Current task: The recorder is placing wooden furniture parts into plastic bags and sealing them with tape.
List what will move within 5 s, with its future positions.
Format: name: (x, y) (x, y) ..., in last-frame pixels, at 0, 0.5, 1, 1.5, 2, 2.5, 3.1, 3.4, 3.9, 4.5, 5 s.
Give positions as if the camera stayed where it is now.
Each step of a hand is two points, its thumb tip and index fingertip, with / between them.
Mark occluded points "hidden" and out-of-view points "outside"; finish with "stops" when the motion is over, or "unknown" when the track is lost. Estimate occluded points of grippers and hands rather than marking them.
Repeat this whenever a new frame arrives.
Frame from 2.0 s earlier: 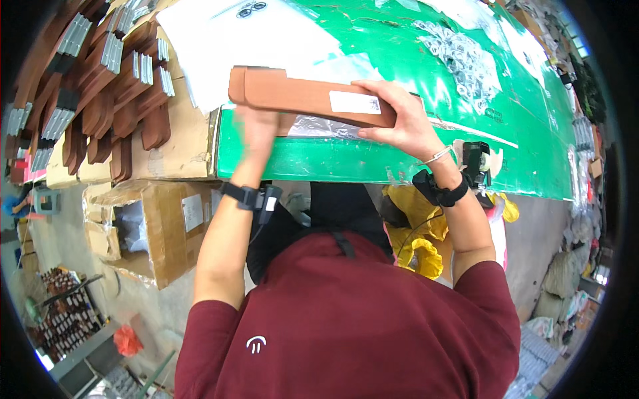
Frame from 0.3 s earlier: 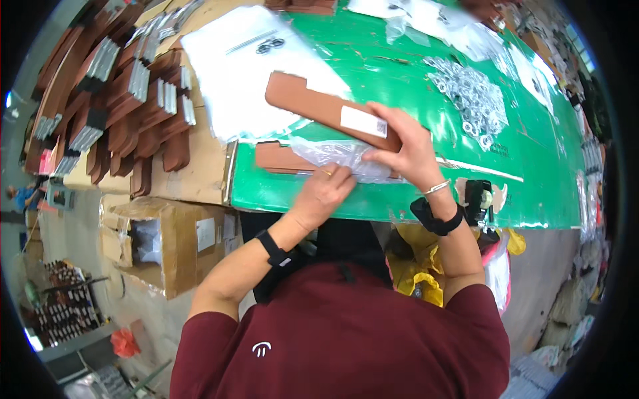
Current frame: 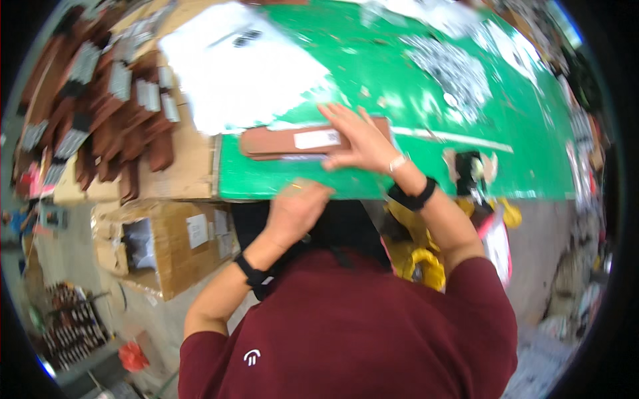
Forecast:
left hand: (322, 200)/(326, 191) (389, 196)/(372, 142) (383, 192)/(370, 175) (360, 205)/(354, 164) (231, 106)/(236, 94) (245, 127)/(252, 110) (290, 161)/(300, 143) (279, 167)/(274, 113) (277, 171)/(281, 136) (267, 102)/(258, 94) (275, 96)/(269, 95)
right hand: (328, 153)/(322, 100) (380, 16)/(363, 6) (308, 100)/(309, 99) (328, 66)/(312, 63) (285, 238)/(267, 207) (248, 261)/(240, 238) (250, 253)/(245, 244) (354, 174)/(360, 125) (370, 162)/(356, 119) (364, 132)/(364, 99) (365, 121)/(361, 100)

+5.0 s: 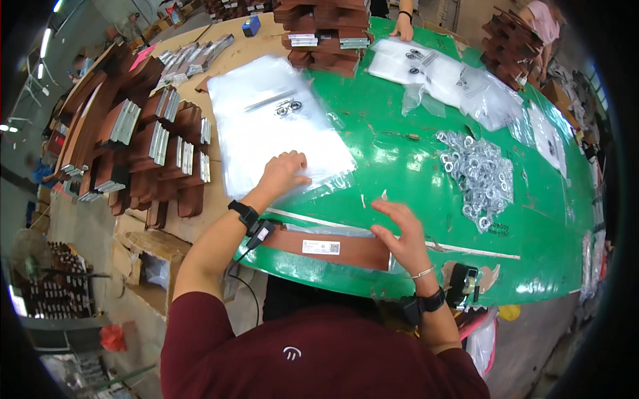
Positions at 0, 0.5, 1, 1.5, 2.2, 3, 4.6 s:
brown wooden slats with white label: (323, 246) (323, 246) (323, 246) (323, 246) (327, 243) (359, 216) (313, 236)
plain brown wooden slats: hidden hidden hidden hidden (315, 223) (363, 199) hidden
long plastic-wrapped hardware packet: (327, 230) (327, 230) hidden hidden (315, 228) (365, 209) hidden
clear plastic bag with warning symbols: (280, 128) (256, 74) (291, 195) (287, 221) (220, 208) (267, 218) (309, 183)
left hand: (304, 173)/(299, 171) (234, 66)/(234, 73) (254, 197)/(260, 194) (250, 218)/(252, 206) (174, 221)/(168, 205) (224, 207)/(223, 194) (301, 261)/(310, 244)
right hand: (373, 229)/(376, 207) (358, 231)/(360, 209) (329, 193)/(328, 188) (316, 204)/(314, 199) (340, 261)/(346, 234) (373, 250)/(387, 216) (311, 261)/(309, 244)

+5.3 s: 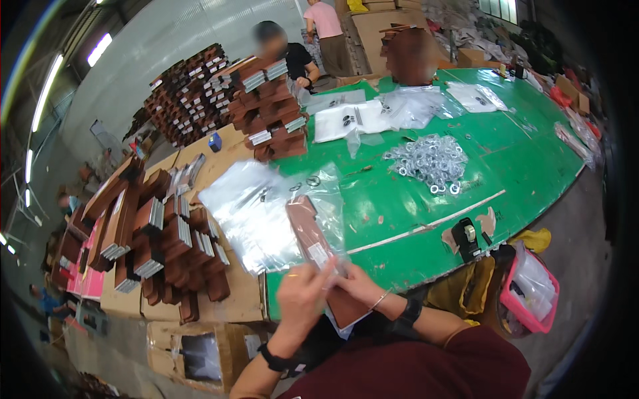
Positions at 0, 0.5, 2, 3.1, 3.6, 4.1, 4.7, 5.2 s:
brown wooden slats with white label: (321, 255) (321, 237) (308, 276) (351, 265) (311, 223) (274, 249) (305, 267) (313, 273)
clear plastic bag with warning symbols: (312, 217) (320, 218) (306, 250) (352, 270) (323, 220) (306, 244) (328, 259) (343, 268)
left hand: (329, 281)/(333, 260) (361, 308)/(365, 282) (214, 243)/(249, 214) (349, 285)/(339, 257) (338, 266)/(335, 254) (297, 247)/(300, 240) (323, 258)/(329, 250) (335, 269)/(340, 262)
right hand: (328, 276)/(323, 270) (327, 267)/(327, 259) (332, 299)/(331, 261) (377, 277)/(373, 268) (376, 261)/(368, 249) (382, 254)/(379, 240) (413, 238)/(416, 232) (370, 221)/(377, 207)

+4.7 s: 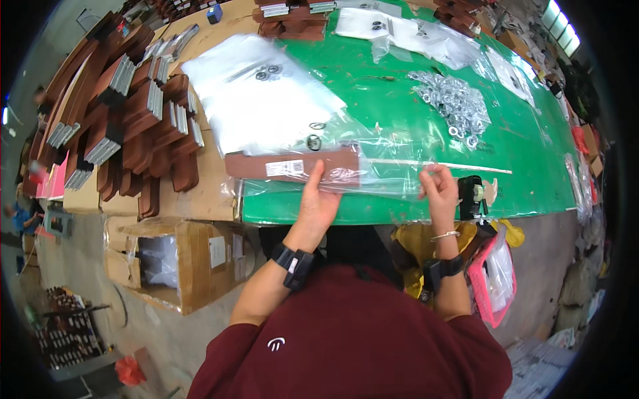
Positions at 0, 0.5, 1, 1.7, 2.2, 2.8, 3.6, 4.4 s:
brown wooden slats with white label: (292, 168) (299, 177) (288, 179) (290, 180) (301, 168) (303, 170) (304, 191) (309, 188)
clear plastic bag with warning symbols: (319, 165) (332, 179) (321, 176) (315, 172) (322, 166) (329, 177) (307, 163) (307, 166)
left hand: (317, 162)/(324, 155) (328, 178)/(333, 171) (319, 182)/(324, 174) (325, 187)/(328, 177) (328, 175)/(339, 170) (240, 135)/(222, 126) (187, 164)/(194, 161) (250, 187)/(221, 153)
right hand: (423, 172)/(426, 167) (379, 136)/(386, 124) (387, 160)/(389, 157) (388, 157)/(389, 156) (392, 134)/(397, 127) (391, 155)/(398, 133) (433, 132)/(429, 135) (432, 139)/(432, 124)

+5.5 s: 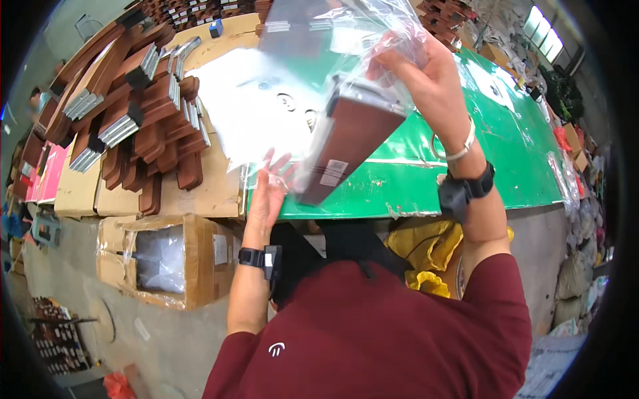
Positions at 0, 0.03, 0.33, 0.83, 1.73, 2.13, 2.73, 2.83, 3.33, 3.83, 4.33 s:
brown wooden slats with white label: (344, 148) (344, 154) (358, 170) (320, 179) stops
long plastic-wrapped hardware packet: (319, 140) (321, 146) (344, 152) hidden hidden hidden hidden hidden hidden hidden hidden
clear plastic bag with warning symbols: (339, 100) (338, 107) (356, 135) (346, 162) (349, 157) (343, 157) (340, 155) (347, 151) (348, 160) stops
small packet of metal washers: hidden hidden hidden hidden (430, 153) (413, 155) hidden hidden hidden hidden hidden
left hand: (260, 176)/(269, 155) (264, 176)/(273, 154) (302, 188)/(285, 159) (270, 163)/(267, 138) (394, 148)/(407, 132) (400, 144)/(403, 141) (412, 144)/(420, 139) (411, 142)/(418, 133) (363, 156)/(363, 151) (366, 160)/(361, 149) (362, 154)/(359, 140)
right hand: (378, 61)/(377, 56) (379, 62)/(378, 57) (412, 92)/(408, 92) (401, 146)/(408, 151) (428, 156)/(427, 156) (421, 153)/(413, 152) (370, 150)/(366, 133) (373, 155)/(369, 136) (429, 155)/(410, 155) (421, 168)/(423, 170) (407, 169)/(416, 175)

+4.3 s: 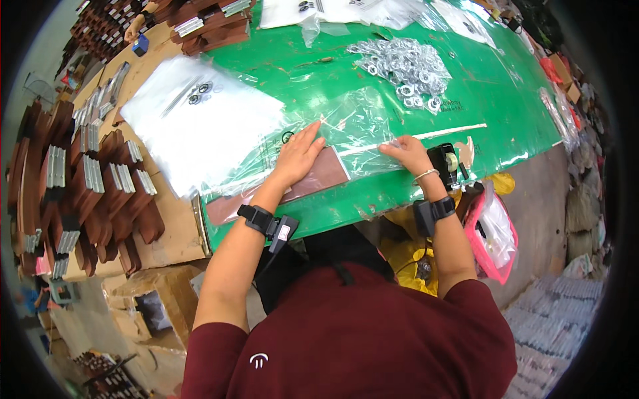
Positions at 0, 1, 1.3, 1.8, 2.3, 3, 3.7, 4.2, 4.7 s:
clear plastic bag with warning symbols: (305, 155) (274, 183) (271, 186) (274, 182) (273, 179) (291, 175) (283, 164) (272, 183) (275, 188)
left hand: (321, 144)/(316, 125) (305, 135)/(294, 120) (277, 130)/(272, 114) (315, 189)/(322, 169) (314, 185)/(315, 174) (324, 184)/(326, 174) (318, 174)/(321, 167) (307, 187)/(311, 179) (298, 184)/(301, 175)
right hand: (379, 147)/(393, 148) (317, 172)/(324, 172) (304, 181)/(312, 170) (298, 210)/(299, 182) (317, 133)/(292, 113) (329, 115)/(348, 121) (317, 118)/(326, 114) (317, 144)/(325, 140) (322, 177)/(326, 162)

